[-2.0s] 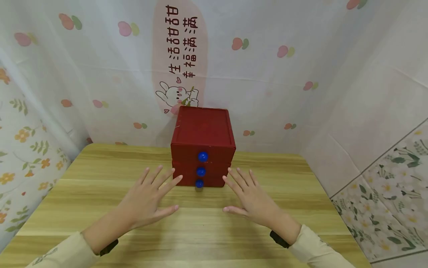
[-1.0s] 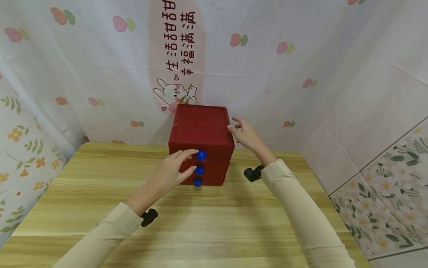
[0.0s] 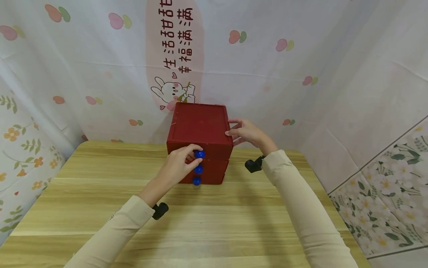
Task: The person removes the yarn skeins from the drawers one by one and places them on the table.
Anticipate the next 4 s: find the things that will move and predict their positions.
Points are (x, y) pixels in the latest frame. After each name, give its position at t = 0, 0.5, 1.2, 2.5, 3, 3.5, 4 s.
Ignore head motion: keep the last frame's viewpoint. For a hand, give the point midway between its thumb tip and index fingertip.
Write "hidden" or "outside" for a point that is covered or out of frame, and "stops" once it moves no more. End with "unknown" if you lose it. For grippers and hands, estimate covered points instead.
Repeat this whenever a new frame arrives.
red top drawer with blue knob: (200, 152) (200, 152) (199, 159) (199, 174) (198, 181) (198, 186) (197, 193)
orange yarn skein: hidden hidden (182, 145) (188, 154) (186, 161) (186, 165) (186, 170)
white yarn skein: hidden hidden (205, 147) (206, 160) (205, 167) (205, 172) (205, 179)
left hand: (204, 156) (204, 156) (204, 164) (204, 182) (203, 192) (202, 198) (202, 206)

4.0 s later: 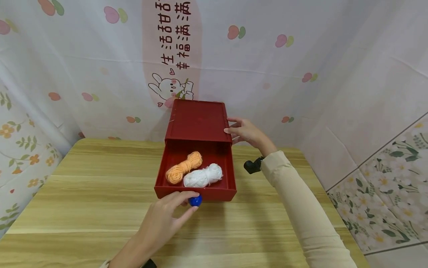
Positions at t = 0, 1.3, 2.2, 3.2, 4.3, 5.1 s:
orange yarn skein: (184, 167) (187, 167) (187, 167) (186, 167) (189, 155) (154, 147)
left hand: (200, 204) (191, 164) (210, 147) (188, 167) (189, 156) (155, 148)

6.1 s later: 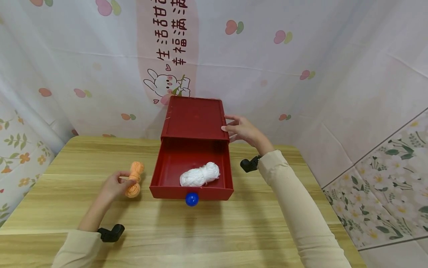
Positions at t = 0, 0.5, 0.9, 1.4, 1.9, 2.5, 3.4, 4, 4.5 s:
orange yarn skein: (134, 179) (136, 186) (136, 186) (138, 187) (137, 195) stops
left hand: (134, 179) (135, 186) (133, 188) (134, 186) (131, 177) (153, 149) (210, 149) (209, 169) (205, 177)

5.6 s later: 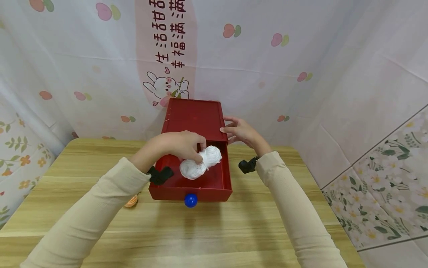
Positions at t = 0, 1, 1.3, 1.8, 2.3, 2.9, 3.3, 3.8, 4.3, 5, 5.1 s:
white yarn skein: (201, 162) (149, 157) (129, 160) (118, 173) (117, 186) (125, 189) stops
left hand: (204, 160) (152, 152) (129, 156) (117, 168) (115, 182) (121, 186) (120, 185) (120, 173) (158, 194) (195, 203) (195, 203)

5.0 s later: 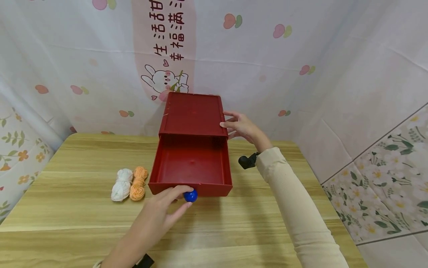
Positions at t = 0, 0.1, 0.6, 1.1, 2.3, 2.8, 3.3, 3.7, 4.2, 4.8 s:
red top drawer with blue knob: (191, 187) (191, 187) (192, 182) (193, 171) (194, 146) stops
left hand: (194, 200) (194, 200) (195, 193) (197, 180) (197, 149) (197, 147) (192, 151) (193, 162) stops

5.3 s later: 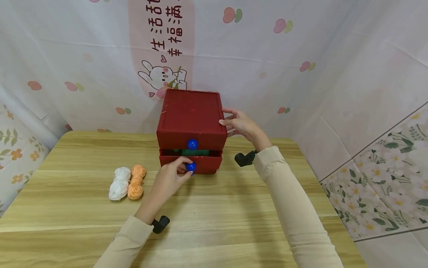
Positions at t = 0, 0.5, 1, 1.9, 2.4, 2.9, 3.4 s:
red middle drawer with blue knob: (191, 163) (191, 169) (190, 176) (190, 187) (189, 192) (189, 197) (189, 197)
left hand: (195, 169) (194, 175) (193, 184) (193, 198) (192, 204) stops

